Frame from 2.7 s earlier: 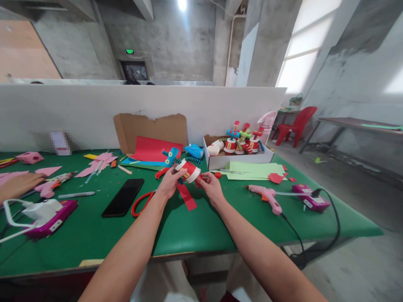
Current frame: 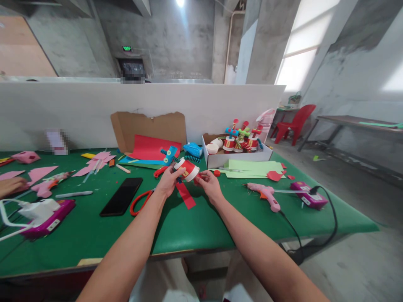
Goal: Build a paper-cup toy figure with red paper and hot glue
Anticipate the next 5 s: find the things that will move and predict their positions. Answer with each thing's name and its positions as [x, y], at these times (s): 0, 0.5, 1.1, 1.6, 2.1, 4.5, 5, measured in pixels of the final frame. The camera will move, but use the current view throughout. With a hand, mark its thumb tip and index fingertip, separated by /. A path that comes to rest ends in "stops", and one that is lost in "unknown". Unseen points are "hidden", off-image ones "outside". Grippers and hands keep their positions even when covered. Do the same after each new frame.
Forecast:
red paper-cup toy figure with blue head: [185, 168] [185, 168] [185, 168] [185, 167] [193, 144] [248, 145] [252, 140]
left hand: [187, 167]/[181, 164] [187, 167]/[182, 164] [187, 167]/[183, 164] [187, 167]/[182, 163] [193, 149]/[188, 145] [239, 148]/[237, 142] [198, 157]/[198, 157]
right hand: [194, 176]/[199, 175] [195, 176]/[199, 175] [195, 177]/[199, 175] [194, 176]/[198, 175] [203, 171]/[200, 178] [190, 189]/[186, 190] [190, 186]/[188, 190]

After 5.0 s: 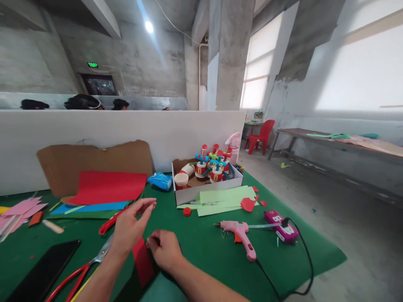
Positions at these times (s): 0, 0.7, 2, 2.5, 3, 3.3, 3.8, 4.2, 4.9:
red paper-cup toy figure with blue head: [217, 172] [215, 171] [215, 165] [217, 170] [218, 171] [218, 172] [215, 176] [208, 178] [212, 167]
red paper-cup toy figure with blue head: [201, 166] [201, 166] [201, 166] [201, 166] [201, 166] [201, 166] [189, 171] stops
left hand: [153, 204]/[156, 201] [161, 223]/[170, 219] [209, 185]/[213, 188] [209, 187]/[214, 190] [208, 185]/[214, 188] [201, 179]/[212, 179] [176, 169]/[183, 168] [183, 169]/[192, 168] [187, 169]/[194, 170]
right hand: [149, 239]/[145, 246] [223, 174]/[228, 171] [213, 167]/[220, 162] [215, 173]/[221, 170] [217, 173]/[223, 169] [216, 174]/[224, 172] [225, 176]/[228, 165] [215, 180]/[207, 169] [214, 170]/[211, 163]

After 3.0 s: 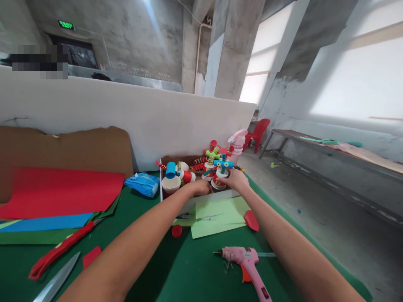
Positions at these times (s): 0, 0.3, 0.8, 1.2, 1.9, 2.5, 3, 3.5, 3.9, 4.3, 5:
red paper-cup toy figure with blue head: [220, 176] [220, 177] [215, 183] [207, 185] [212, 172] [215, 176] stops
red paper-cup toy figure with blue head: [184, 175] [184, 175] [183, 180] [187, 182] [187, 178] [186, 176] [183, 172] [184, 176] [183, 175] [181, 172] [183, 161]
left hand: [206, 193]/[213, 196] [199, 188]/[211, 187] [165, 174]/[176, 172] [176, 175]/[188, 172] [181, 176]/[190, 176] [178, 181]/[189, 182] [186, 184]/[197, 186] [160, 157]/[166, 156] [151, 162]/[157, 162] [150, 164]/[155, 164] [174, 171]/[177, 164]
right hand: [217, 178]/[224, 174] [217, 180]/[225, 177] [228, 184]/[232, 170] [216, 188]/[206, 174] [215, 176]/[211, 166] [217, 178]/[217, 171] [217, 178]/[216, 172] [224, 164]/[231, 158] [191, 181]/[186, 171] [186, 181]/[184, 171] [182, 171]/[182, 158]

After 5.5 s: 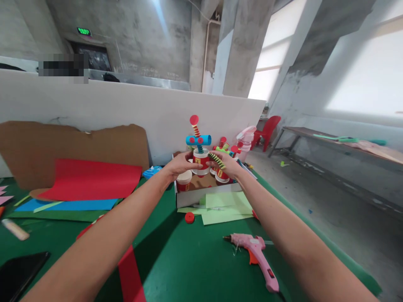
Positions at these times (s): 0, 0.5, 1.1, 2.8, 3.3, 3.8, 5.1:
red paper-cup toy figure with blue head: [224, 173] [224, 173] [225, 171] [224, 171] [227, 169] [229, 166] hidden
right hand: [204, 166]/[201, 157] [243, 156]/[245, 149] [222, 172]/[225, 163] [223, 169]/[222, 163] unknown

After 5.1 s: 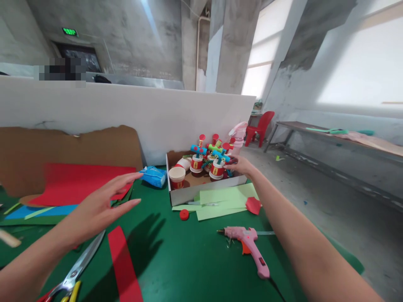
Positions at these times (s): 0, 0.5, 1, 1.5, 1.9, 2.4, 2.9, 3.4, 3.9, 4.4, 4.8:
red paper strip: [124, 265] [124, 265] [124, 265] [124, 265] [124, 265] [124, 265] [122, 252] [129, 247] [128, 225] [138, 224] [140, 224]
left hand: [140, 197]/[143, 174] [97, 272]/[115, 233] outside/[97, 266] outside/[94, 290] outside outside outside [109, 236]/[123, 221] [103, 224]/[108, 226] [108, 226]/[108, 228] [107, 231]/[105, 232]

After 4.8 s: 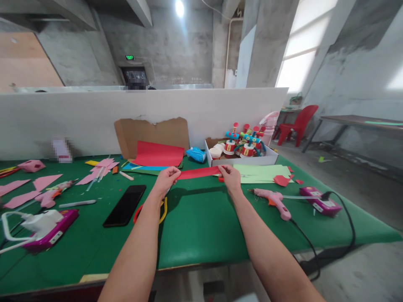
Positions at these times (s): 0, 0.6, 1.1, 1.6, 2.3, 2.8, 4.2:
red paper strip: [198, 173] [186, 161] [184, 165] [195, 177] [206, 168] [202, 166] [203, 164]
left hand: [182, 172]/[179, 174] [170, 171]/[169, 171] [177, 170]/[174, 171] [182, 182]/[186, 177] [200, 176]/[203, 171] [208, 175]/[207, 170] [196, 162]/[200, 160]
right hand: [218, 164]/[217, 167] [218, 167]/[217, 171] [201, 179]/[200, 184] [202, 180]/[200, 185] [203, 177]/[199, 181] [201, 177]/[198, 183] [198, 179]/[195, 185]

